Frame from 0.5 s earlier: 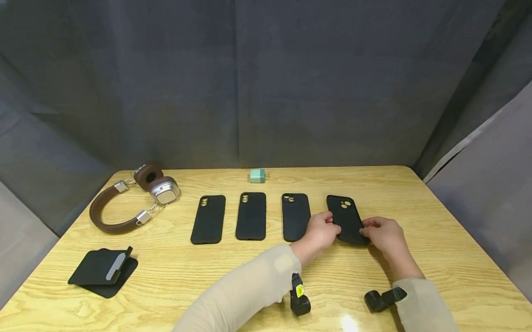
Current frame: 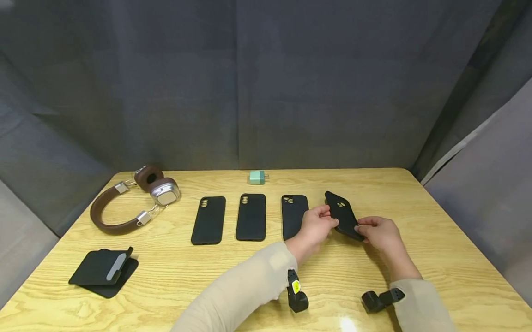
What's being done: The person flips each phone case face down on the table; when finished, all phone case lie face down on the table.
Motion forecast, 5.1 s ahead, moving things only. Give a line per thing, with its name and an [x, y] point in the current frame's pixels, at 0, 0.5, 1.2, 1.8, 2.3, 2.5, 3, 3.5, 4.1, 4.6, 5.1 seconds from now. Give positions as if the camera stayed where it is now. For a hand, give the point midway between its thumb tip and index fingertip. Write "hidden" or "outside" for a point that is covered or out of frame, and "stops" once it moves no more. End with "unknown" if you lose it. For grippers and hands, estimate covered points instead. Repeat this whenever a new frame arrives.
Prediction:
black phone case: [344, 216] [337, 214] [332, 213] [335, 214] [338, 213] [338, 213] [337, 214] [338, 214] [341, 201] stops
left hand: [340, 211] [339, 207] [338, 204] [342, 203] [345, 203] [345, 203] [345, 203] [346, 201] [339, 207] [341, 208] [336, 208]
right hand: [363, 223] [353, 223] [346, 226] [347, 229] [352, 222] [355, 218] [346, 219] [346, 219] [353, 209] [356, 208] [361, 210]

